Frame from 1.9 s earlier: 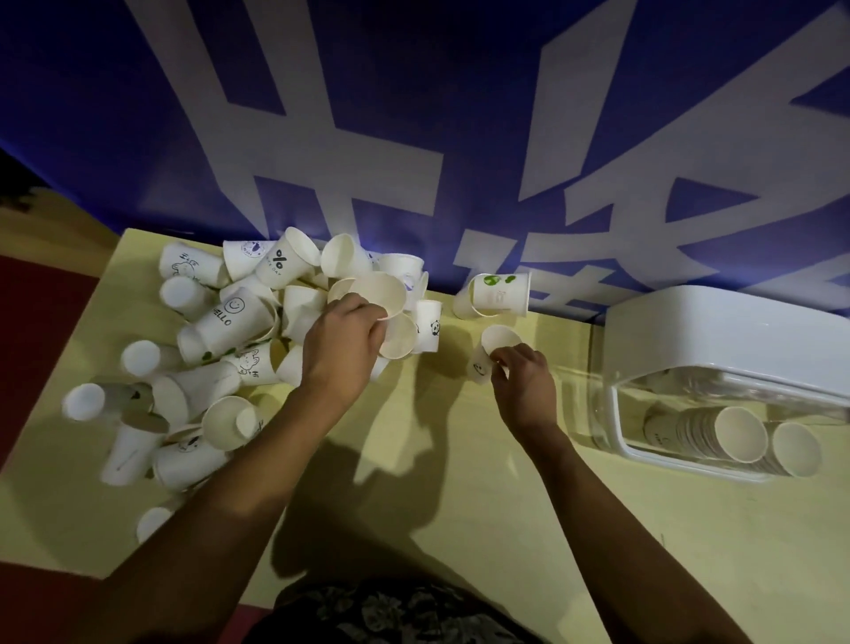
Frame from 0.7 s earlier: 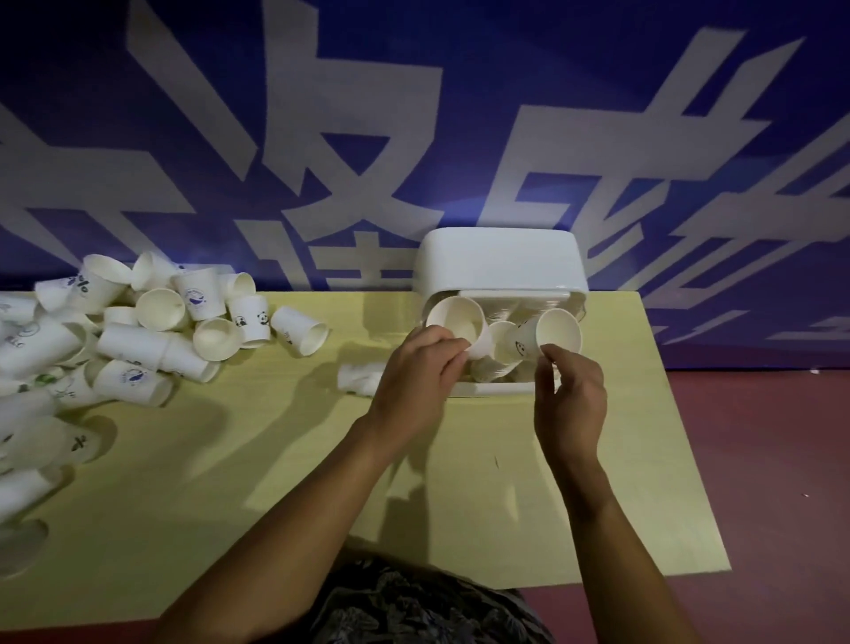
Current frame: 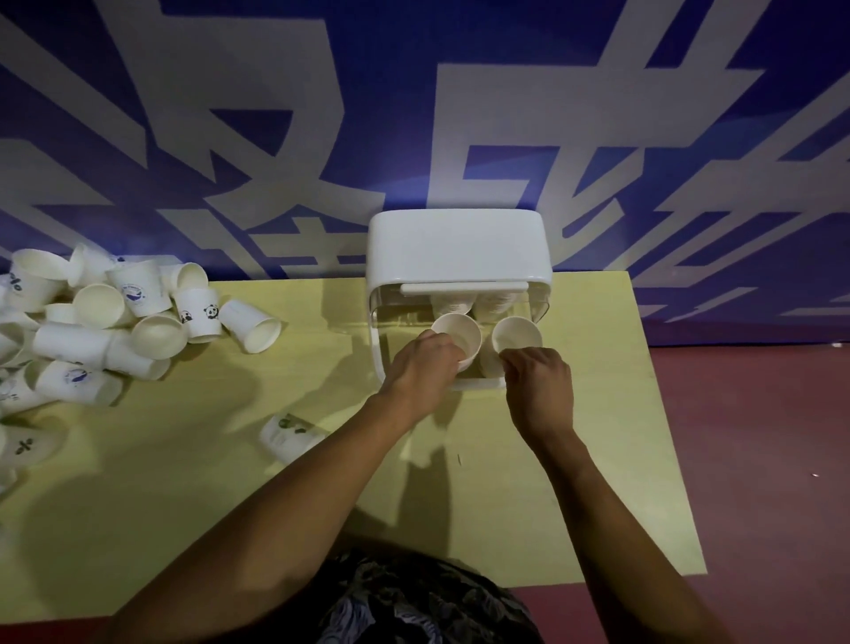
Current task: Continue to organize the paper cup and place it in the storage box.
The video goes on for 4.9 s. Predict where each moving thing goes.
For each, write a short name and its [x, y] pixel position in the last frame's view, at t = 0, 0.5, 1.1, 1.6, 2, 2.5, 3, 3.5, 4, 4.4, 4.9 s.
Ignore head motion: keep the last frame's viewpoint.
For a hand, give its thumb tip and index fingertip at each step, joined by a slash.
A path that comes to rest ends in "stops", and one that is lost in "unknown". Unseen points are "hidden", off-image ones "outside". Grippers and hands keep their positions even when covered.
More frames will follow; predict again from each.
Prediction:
paper cup with green leaf print: [292, 440] [292, 440] [116, 528] [38, 454] [12, 394] outside [199, 368] [442, 347] [477, 345] [470, 337] [435, 329]
white paper cup with faint print: [250, 325] [250, 325] [250, 325] [250, 325] [262, 322] [286, 333] [434, 333] [541, 333] [517, 340] stops
left hand: [451, 359]/[462, 356] [278, 426]/[283, 408] [218, 531]/[236, 479] [154, 435]/[168, 430] [131, 406]/[144, 400] [149, 379]/[152, 377] [288, 341]/[292, 338] [415, 326]/[421, 327] [455, 340]/[443, 323] [451, 350]/[438, 332] [428, 350]/[432, 330]
right hand: [516, 373]/[507, 373] [390, 424]/[384, 413] [269, 465]/[268, 454] [251, 392]/[261, 382] [232, 343]/[229, 343] [258, 349]/[257, 354] [416, 369]/[414, 354] [534, 364]/[533, 348] [520, 370]/[510, 362] [529, 355]/[546, 333] [451, 348]/[443, 344]

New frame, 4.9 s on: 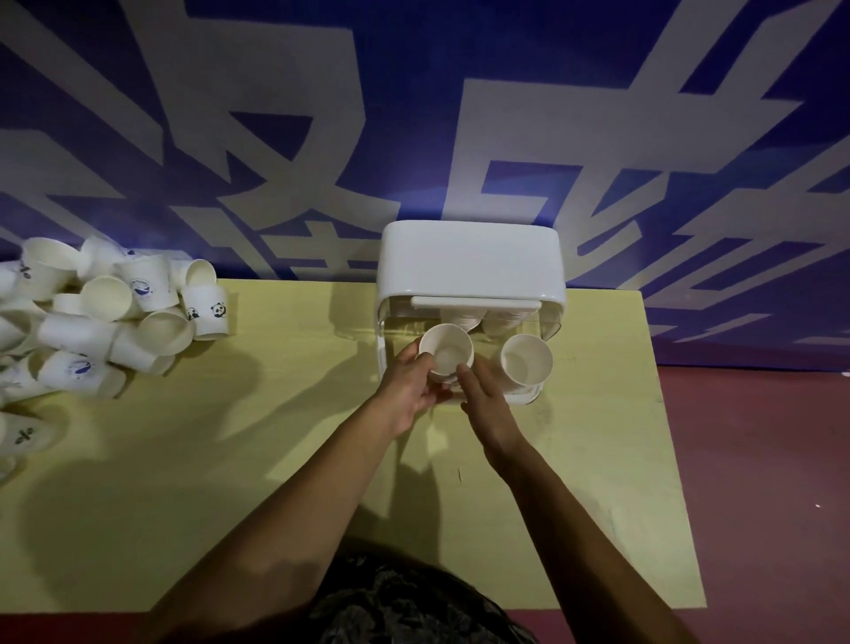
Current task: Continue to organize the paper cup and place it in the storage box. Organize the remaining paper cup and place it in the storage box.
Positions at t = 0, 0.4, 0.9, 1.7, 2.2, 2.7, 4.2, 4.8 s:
paper cup with green leaf print: [446, 351] [414, 317] hidden hidden hidden hidden hidden hidden
stack of nested paper cups: [445, 364] [416, 329] [407, 324] stops
white paper cup with line drawing: outside outside outside outside outside [6, 490] [403, 352] [409, 363]
paper cup with percent sign: [24, 434] [24, 434] [24, 434] [24, 434] [24, 434] [53, 428] [455, 362] [462, 365]
left hand: [435, 364]/[440, 343] [410, 335]/[416, 332] [407, 339]/[404, 322] [28, 477]/[39, 459] outside outside [390, 375]/[390, 387] [399, 375]/[407, 367]
right hand: [459, 364]/[450, 358] [432, 331]/[412, 337] [418, 319]/[410, 312] [165, 444]/[161, 441] outside [8, 468]/[18, 461] [448, 388]/[441, 406] [449, 392]/[445, 382]

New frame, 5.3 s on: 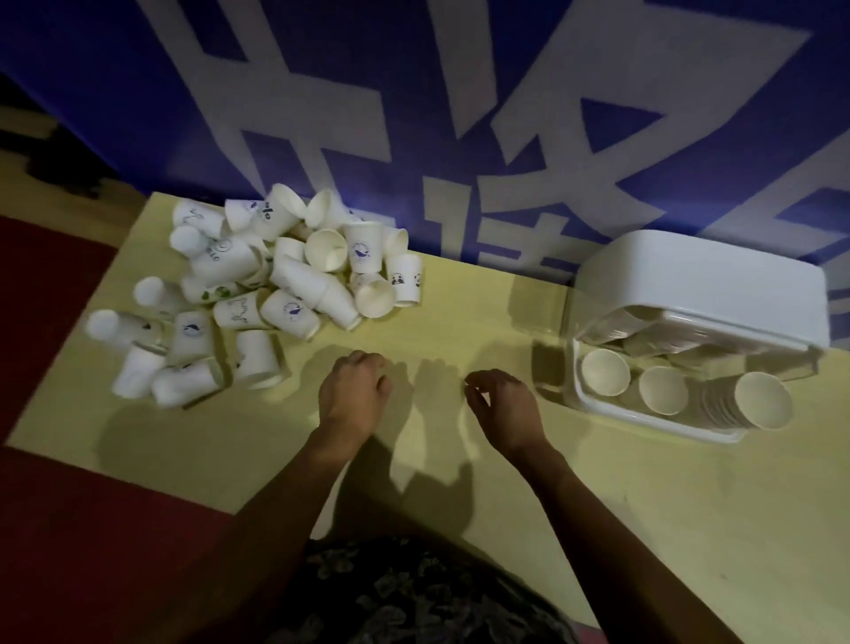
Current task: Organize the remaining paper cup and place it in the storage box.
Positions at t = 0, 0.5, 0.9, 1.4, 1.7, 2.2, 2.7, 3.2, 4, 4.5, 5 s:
white paper cup with dark logo: [259, 359] [236, 353] [252, 349] [236, 334] [271, 331] [440, 339] [632, 358] [617, 365] [609, 376] stops
paper cup with black doodle print: [372, 295] [372, 295] [368, 286] [379, 302] [406, 325] [549, 363] [700, 391] [667, 393] stops
white paper cup with small lettering: [300, 279] [300, 279] [300, 279] [300, 279] [300, 279] [300, 279] [300, 279] [300, 279] [300, 279] [302, 278] [322, 303]
paper cup with panda print: [405, 277] [405, 277] [405, 277] [405, 277] [405, 277] [405, 277] [405, 277] [405, 277] [405, 277] [407, 276] [411, 294]
left hand: [383, 374]/[381, 362] [251, 382]/[256, 342] [249, 351]/[257, 330] [269, 354]/[275, 333] [277, 352]/[287, 335] [433, 360]/[444, 350] [619, 390]/[627, 388] [619, 387]/[628, 384] [395, 335]/[392, 321] [293, 296]/[291, 257] [312, 310]/[319, 278]
right hand: [470, 389]/[467, 384] [351, 353]/[358, 340] [353, 288]/[364, 296] [370, 309]/[372, 318] [397, 337]/[396, 341] [541, 384]/[536, 383] [695, 413]/[682, 419] [668, 421]/[653, 418] [494, 362]/[488, 350] [401, 297]/[405, 273] [396, 290]/[408, 267]

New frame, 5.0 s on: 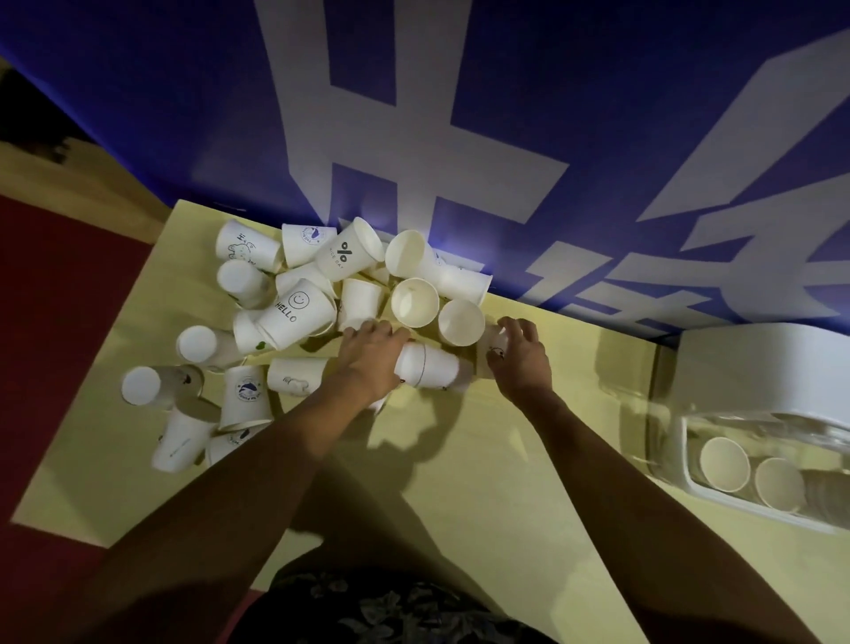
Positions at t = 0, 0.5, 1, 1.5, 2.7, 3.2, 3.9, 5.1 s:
white paper cup with small lettering: [398, 359] [434, 392] [517, 419] [729, 469] [723, 463] stops
plain-looking white paper cup: [446, 370] [446, 370] [446, 370] [446, 370] [446, 370] [446, 370] [456, 395] [836, 504]
paper cup with panda print: [494, 348] [513, 407] [573, 428] [783, 497] [782, 488] [782, 488] [782, 488] hidden
paper cup with blue round logo: [363, 380] [363, 380] [363, 380] [363, 380] [363, 380] [367, 392] [386, 415] [738, 468]
left hand: [397, 375]/[402, 335] [444, 413]/[437, 358] [513, 447]/[505, 443] [758, 502]/[740, 499] [653, 472]/[652, 455] [396, 425]/[380, 393] [363, 406]/[373, 385] [772, 526]/[777, 515]
right hand: [489, 351]/[500, 324] [523, 401]/[521, 401] [588, 455]/[587, 459] [812, 536]/[801, 527] [731, 492]/[724, 479] [527, 450]/[514, 428] [456, 397]/[456, 379] [839, 548]/[831, 540]

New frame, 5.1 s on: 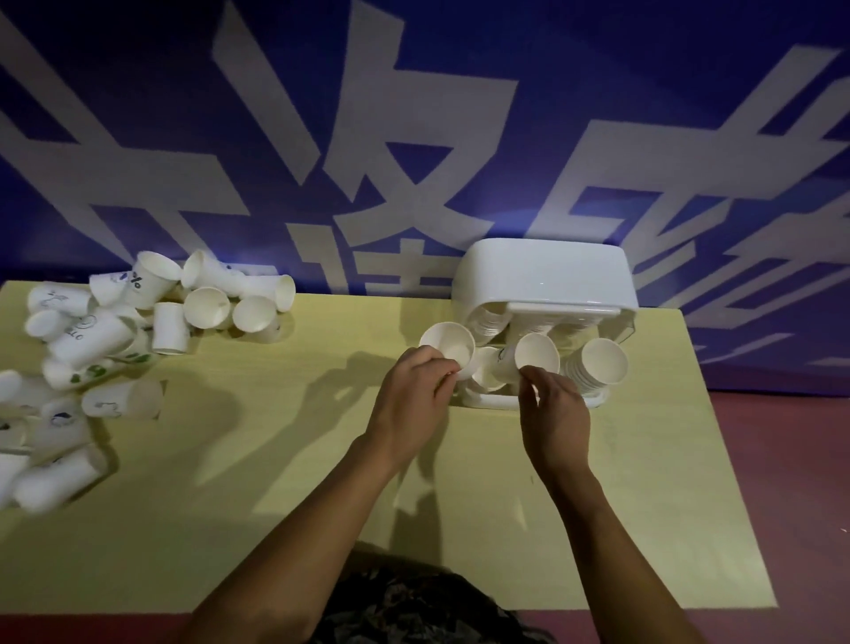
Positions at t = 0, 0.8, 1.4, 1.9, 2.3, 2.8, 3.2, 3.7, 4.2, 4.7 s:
plain-looking white paper cup: [531, 357] [541, 371] [541, 374] [541, 374] [541, 374] [541, 374] [541, 374] [541, 374] hidden hidden
paper cup with blue round logo: [448, 349] [494, 368] [490, 370] [490, 370] [490, 370] [490, 370] [490, 370] hidden hidden hidden
white paper cup with blue print: [60, 479] [60, 479] [60, 479] [65, 475] [84, 470] [59, 439] [180, 388] [400, 367] [492, 360] [495, 366]
paper cup with animal outline: [121, 400] [121, 400] [121, 400] [121, 400] [118, 399] [138, 406] [263, 382] [492, 376] [556, 366] [545, 364]
left hand: [450, 375]/[456, 367] [496, 380]/[500, 370] [222, 442]/[222, 424] [29, 506]/[13, 482] [36, 489]/[41, 494] [23, 463]/[24, 459] [152, 411]/[163, 414] [399, 389]/[403, 394] [491, 378]/[496, 379] [495, 369]/[498, 362]
right hand: [528, 386]/[522, 382] [550, 398]/[536, 386] [312, 436]/[309, 424] [141, 474]/[145, 467] [115, 420]/[127, 416] [131, 423]/[128, 432] [246, 415]/[243, 414] [484, 405]/[476, 407] [556, 396]/[543, 391] [535, 386]/[526, 376]

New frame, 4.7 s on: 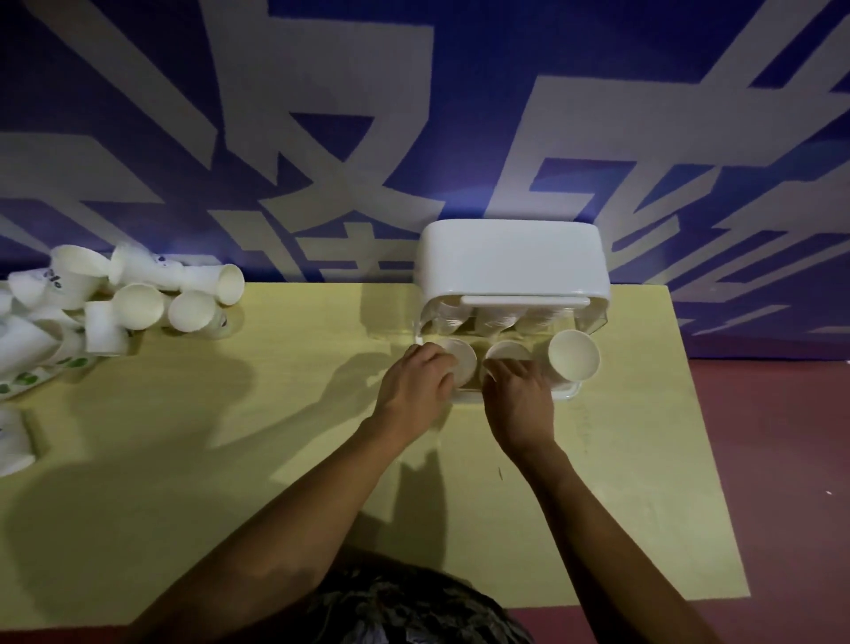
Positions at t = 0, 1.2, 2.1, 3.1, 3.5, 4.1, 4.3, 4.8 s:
paper cup with animal outline: [507, 360] [491, 364] [491, 364] hidden hidden hidden hidden hidden
white paper cup with cream interior: [138, 307] [134, 307] [172, 342] [452, 348] [452, 361] stops
paper cup with blue whale logo: [197, 315] [188, 310] [251, 352] [523, 359] [508, 364] [492, 372] [492, 372] hidden
left hand: [449, 369]/[454, 359] [115, 341]/[129, 322] [150, 373]/[152, 365] [451, 372]/[459, 374] [453, 381]/[461, 374] [164, 461]/[167, 439] [50, 490]/[57, 467] outside
right hand: [495, 384]/[486, 373] [177, 346]/[180, 321] [244, 381]/[242, 373] [524, 395]/[514, 393] [513, 397]/[501, 386] [267, 438]/[264, 425] [154, 464]/[156, 455] outside

